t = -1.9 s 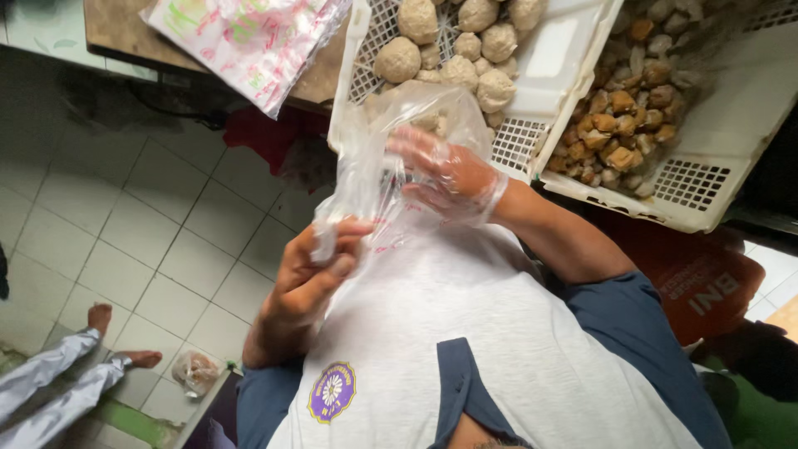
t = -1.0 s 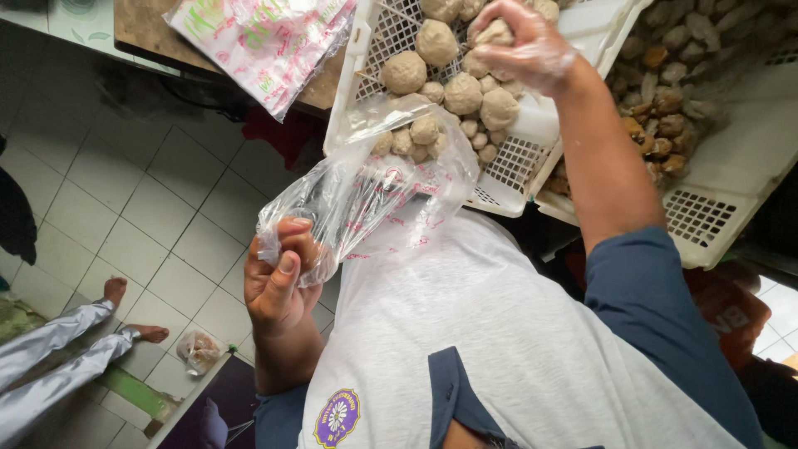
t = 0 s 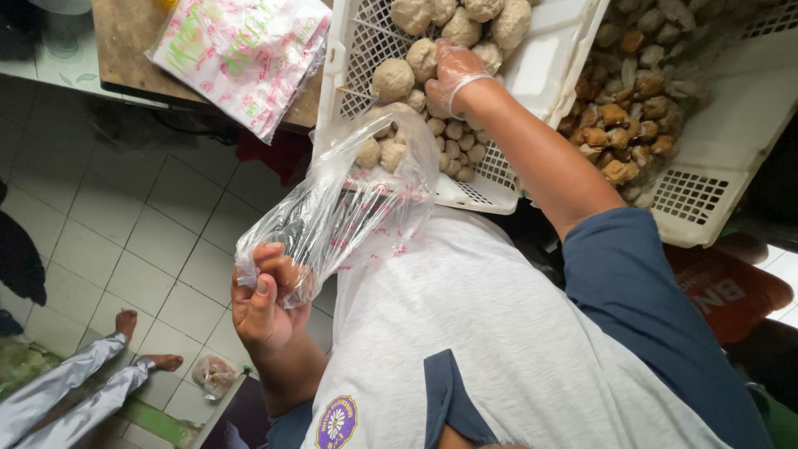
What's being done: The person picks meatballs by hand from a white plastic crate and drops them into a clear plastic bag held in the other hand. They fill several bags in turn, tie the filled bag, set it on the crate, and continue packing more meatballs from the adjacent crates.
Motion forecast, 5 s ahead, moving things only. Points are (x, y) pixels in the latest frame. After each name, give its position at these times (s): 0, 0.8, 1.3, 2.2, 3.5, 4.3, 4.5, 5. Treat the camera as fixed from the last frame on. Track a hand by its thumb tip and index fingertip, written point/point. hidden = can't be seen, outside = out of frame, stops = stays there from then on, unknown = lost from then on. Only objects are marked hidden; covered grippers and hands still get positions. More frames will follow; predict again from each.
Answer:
clear plastic bag: (349, 202) (334, 205) (338, 204) (327, 206) (323, 200) (322, 201) (315, 199) (304, 207)
left hand: (266, 284)/(272, 249) (258, 288)/(265, 250) (233, 280)/(246, 240) (216, 270)/(233, 234) (213, 269)/(227, 232) (221, 265)/(239, 227) (215, 262)/(234, 225) (217, 255)/(242, 217)
right hand: (432, 84)/(444, 54) (341, 220)/(321, 159) (462, 114)/(459, 94) (453, 110)/(457, 92) (426, 101)/(411, 86) (446, 27)/(438, 11) unknown

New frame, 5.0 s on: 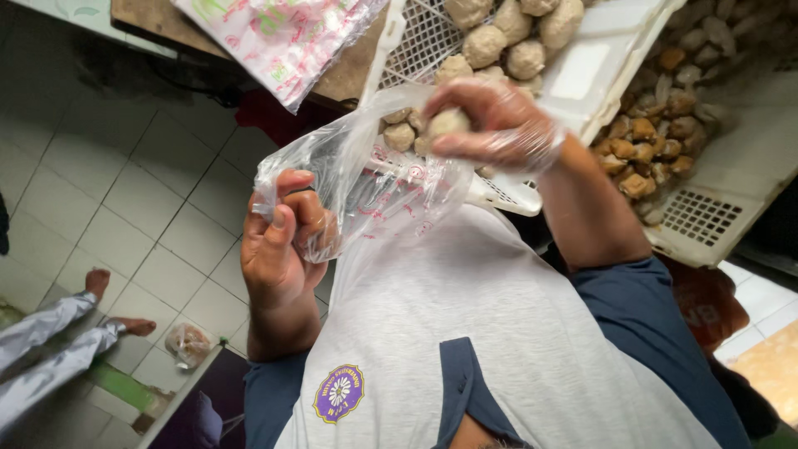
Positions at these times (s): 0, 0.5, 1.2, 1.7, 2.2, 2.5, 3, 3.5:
left hand: (277, 214)/(304, 177) (248, 213)/(271, 184) (247, 219)/(268, 191) (255, 221)/(274, 190) (283, 221)/(306, 184) (307, 214)/(333, 177) (262, 219)/(284, 181) (264, 223)/(286, 188)
right hand: (424, 147)/(414, 120) (517, 73)/(541, 42) (433, 18)/outside (540, 54)/(543, 38) (564, 54)/(569, 44) (388, 172)/(389, 146) (532, 87)/(521, 75) (504, 111)/(509, 97)

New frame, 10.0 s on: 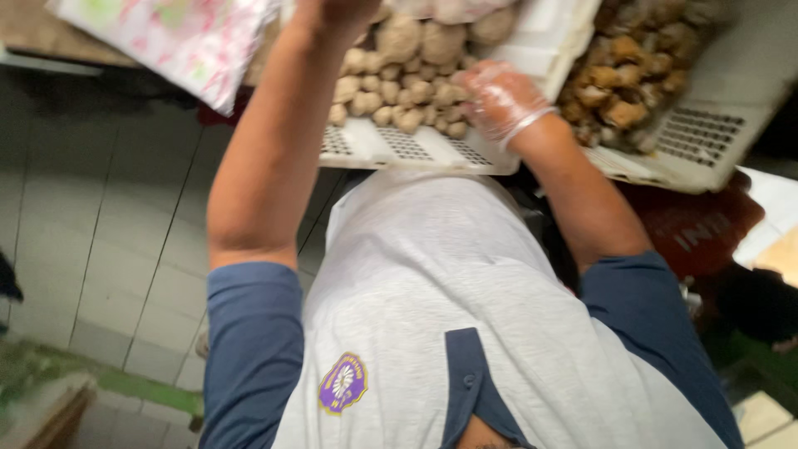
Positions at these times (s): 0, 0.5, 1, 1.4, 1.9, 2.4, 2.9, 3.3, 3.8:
clear plastic bag: hidden (526, 9) (387, 115) (352, 143) (349, 153) (351, 153) (355, 135) stops
large pale meatball: hidden hidden hidden hidden hidden hidden outside (438, 28) hidden
right hand: (457, 104)/(453, 82) (496, 99)/(500, 101) (474, 22)/(475, 5) (483, 4)/outside outside (470, 36)/(455, 16) (434, 56)/(424, 30) (437, 56)/(430, 12) outside

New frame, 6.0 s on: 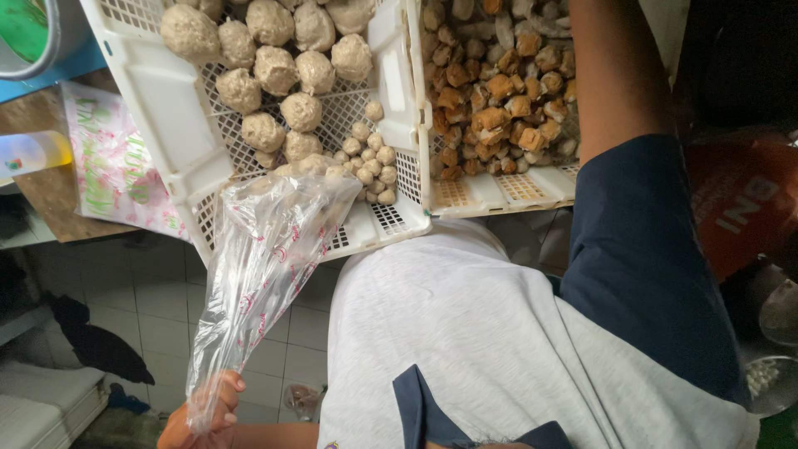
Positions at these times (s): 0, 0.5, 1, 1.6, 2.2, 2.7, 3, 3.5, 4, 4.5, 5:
clear plastic bag: (264, 259) (260, 245) (249, 256) (245, 249) (204, 256) (299, 144) (389, 142) (532, 139) (472, 149) (79, 231) (141, 155)
left hand: (218, 433)/(226, 416) outside/(195, 395) (168, 430)/(151, 360) (235, 447)/(230, 357) (303, 306)/(281, 263) unknown

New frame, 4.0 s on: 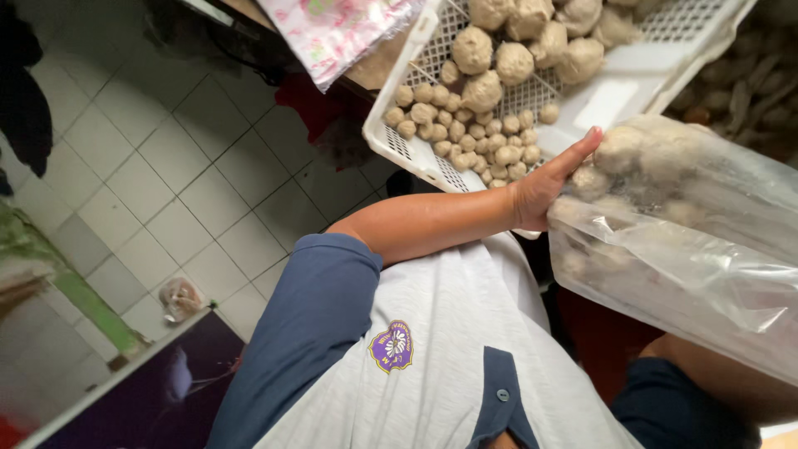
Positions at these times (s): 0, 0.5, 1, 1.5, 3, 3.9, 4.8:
clear plastic bag: (667, 218) outside outside outside outside (361, 16) (347, 12)
left hand: (595, 131)/(637, 155) outside outside outside (411, 4)/outside (359, 123)/(365, 104) (372, 119)/(382, 105)
right hand: (678, 117)/(689, 96) outside outside (366, 111)/(410, 60) (500, 153)/(517, 145) (434, 52)/(419, 33) (402, 27)/(411, 17)

